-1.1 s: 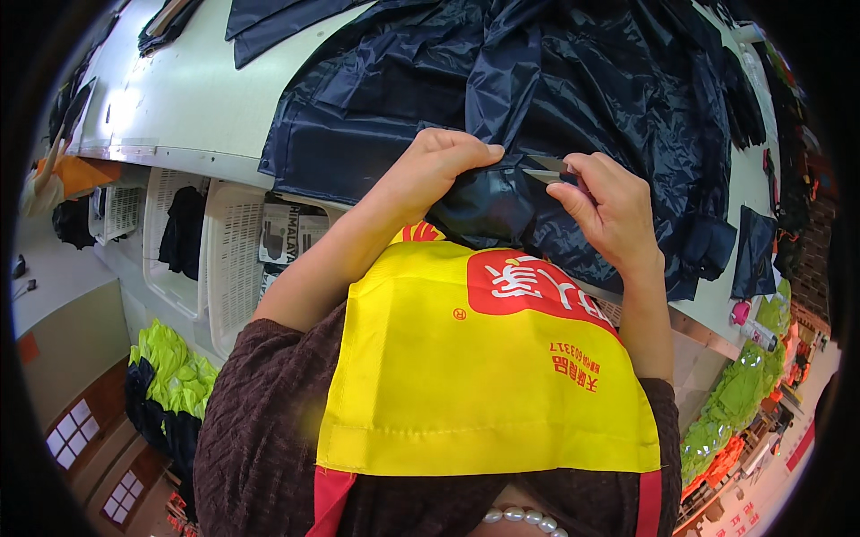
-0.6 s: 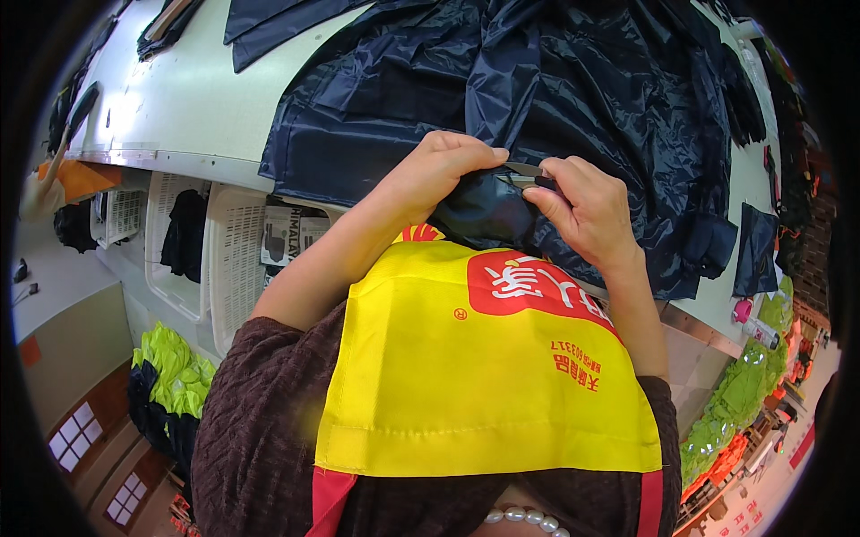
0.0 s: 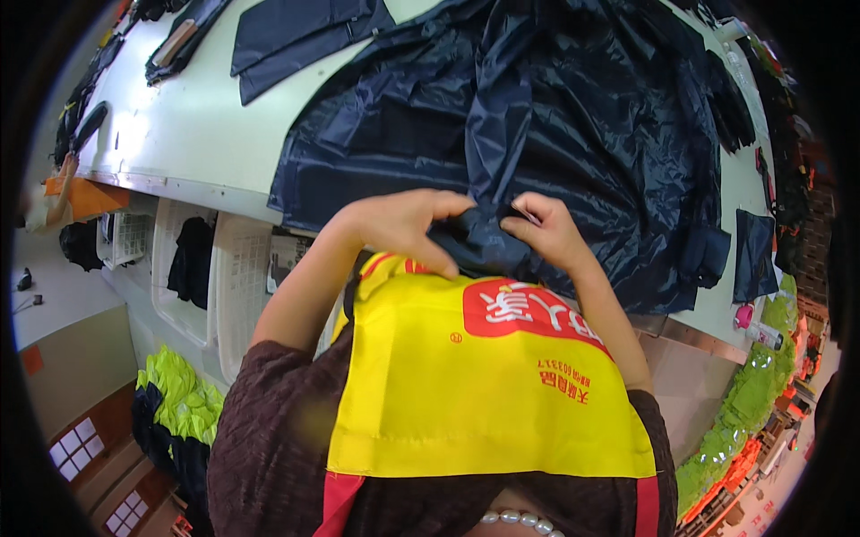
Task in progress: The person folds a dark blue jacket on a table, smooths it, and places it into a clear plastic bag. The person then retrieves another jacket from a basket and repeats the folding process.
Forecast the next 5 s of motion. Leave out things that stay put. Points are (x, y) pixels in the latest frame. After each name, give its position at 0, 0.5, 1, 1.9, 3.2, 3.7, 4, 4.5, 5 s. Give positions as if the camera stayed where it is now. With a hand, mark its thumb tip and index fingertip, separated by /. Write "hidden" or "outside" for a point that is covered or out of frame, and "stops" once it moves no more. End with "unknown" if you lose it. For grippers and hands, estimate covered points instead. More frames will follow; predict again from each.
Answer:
dark blue jacket: (517, 134) (523, 111) (511, 114) (509, 111) (495, 137) (525, 127) (545, 131) (514, 136) (522, 130)
small metal thread snips: (525, 213) (558, 179) (591, 143) (539, 160) hidden hidden hidden (637, 231) (646, 221)
left hand: (450, 276)/(480, 236) (534, 184)/(510, 178) (444, 141)/(450, 130) (354, 148)/(338, 121) (272, 216)/(278, 226) (209, 207)/(217, 213) (185, 187)/(194, 190) (586, 241)/(575, 196) (566, 200)/(567, 198)
right hand: (503, 227)/(507, 223) (554, 129)/(562, 128) (573, 143)/(581, 148) (544, 162)/(539, 152) (647, 267)/(655, 259) (600, 259)/(603, 245) (554, 273)/(550, 257) (623, 231)/(617, 225) (626, 228)/(617, 228)

